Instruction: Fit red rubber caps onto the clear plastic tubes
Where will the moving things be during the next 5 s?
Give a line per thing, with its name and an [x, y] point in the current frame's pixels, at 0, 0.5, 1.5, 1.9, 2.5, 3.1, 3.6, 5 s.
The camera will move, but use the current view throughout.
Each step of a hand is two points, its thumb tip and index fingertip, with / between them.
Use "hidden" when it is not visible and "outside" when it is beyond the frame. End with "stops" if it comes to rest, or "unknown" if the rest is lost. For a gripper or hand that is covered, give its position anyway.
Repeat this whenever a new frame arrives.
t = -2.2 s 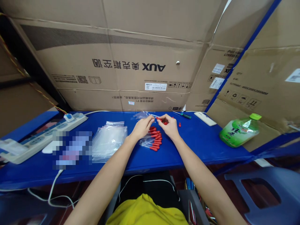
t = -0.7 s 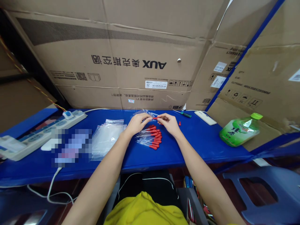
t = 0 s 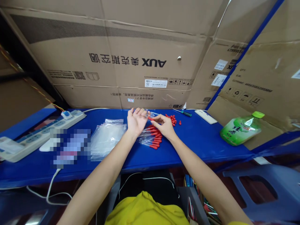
left hand: [134, 106]/[136, 115] [132, 108]/[133, 116] [134, 108]/[134, 117] [131, 109]/[132, 116] [133, 109]/[133, 117] [133, 109]/[133, 116] [139, 109]/[141, 113] [145, 123]/[146, 124]
right hand: [151, 122]/[153, 120] [149, 123]/[150, 123] [149, 123]/[150, 122] [149, 123]/[149, 123] [149, 123]/[149, 122] [149, 122]/[149, 123] [155, 121]/[155, 120] [179, 121]/[180, 118]

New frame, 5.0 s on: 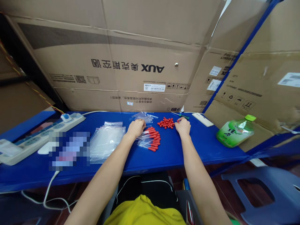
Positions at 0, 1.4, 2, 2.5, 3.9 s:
red rubber cap: [178, 122] [156, 118] [157, 118] [156, 120] [154, 121]
left hand: [144, 126]/[145, 127] [152, 120]/[151, 124] [154, 120]/[153, 125] [153, 121]/[152, 126] [153, 122]/[155, 125]
right hand: [177, 124]/[178, 121] [156, 121]/[155, 120] stops

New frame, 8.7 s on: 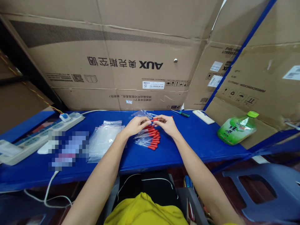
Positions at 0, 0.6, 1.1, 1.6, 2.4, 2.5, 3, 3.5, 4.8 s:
red rubber cap: hidden hidden hidden hidden hidden hidden hidden [178, 117] [155, 116]
clear plastic tube: hidden hidden hidden hidden hidden hidden hidden [142, 114] [150, 115]
left hand: [151, 122]/[150, 125] [150, 122]/[149, 126] [151, 122]/[149, 127] [149, 119]/[150, 124] [144, 124]/[143, 124] [144, 124]/[143, 124] [138, 123]/[143, 117] [144, 115]/[142, 117] [150, 117]/[151, 120]
right hand: [154, 122]/[153, 119] [154, 121]/[154, 120] [153, 122]/[153, 121] [154, 122]/[153, 121] [166, 113]/[165, 115] [175, 113]/[174, 113] [173, 115]/[170, 116] [175, 117]/[175, 118] [153, 118]/[153, 118]

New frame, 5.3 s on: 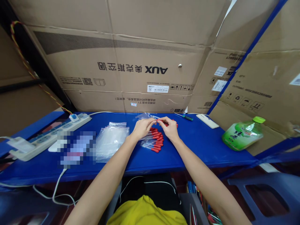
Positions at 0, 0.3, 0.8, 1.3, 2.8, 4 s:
red rubber cap: [159, 121] [158, 121] [158, 121] [158, 121] [159, 120] [152, 123]
clear plastic tube: [155, 120] [155, 121] [154, 121] [154, 121] [154, 119] [148, 121]
left hand: [156, 122]/[156, 125] [155, 122]/[155, 125] [155, 122]/[155, 122] [154, 122]/[156, 124] [154, 120]/[155, 120] [136, 110]/[135, 118]
right hand: [158, 121]/[158, 121] [158, 122]/[157, 121] [157, 123]/[156, 121] [158, 122]/[158, 121] [158, 122]/[158, 120] [152, 124]/[153, 124]

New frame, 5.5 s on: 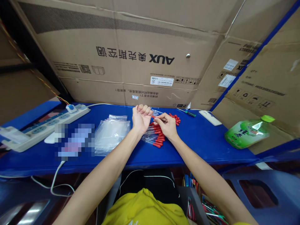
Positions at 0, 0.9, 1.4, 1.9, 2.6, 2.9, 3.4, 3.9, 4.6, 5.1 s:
red rubber cap: [154, 117] [157, 116] [159, 121] hidden hidden hidden hidden hidden hidden hidden
clear plastic tube: [150, 115] [151, 114] [151, 123] hidden hidden hidden hidden hidden hidden hidden
red rubber cap: hidden hidden hidden hidden hidden hidden [170, 115] [173, 113] [172, 111] [153, 118]
clear plastic tube: hidden hidden hidden hidden hidden [146, 114] [153, 113] [146, 113] [146, 112] [149, 116]
left hand: [140, 104]/[139, 112] [136, 104]/[138, 112] [128, 106]/[131, 110] [147, 119]/[149, 118] [147, 122]/[147, 122] [146, 116]/[147, 117] [152, 108]/[151, 111] [135, 100]/[138, 109] [132, 102]/[133, 112] [134, 104]/[136, 114]
right hand: [155, 119]/[156, 120] [157, 118]/[158, 116] [158, 121]/[157, 119] [162, 118]/[158, 120] [172, 113]/[168, 116] [178, 115]/[177, 111] [171, 117]/[170, 115] [175, 114]/[172, 113] [173, 115]/[172, 113] [153, 120]/[152, 119]

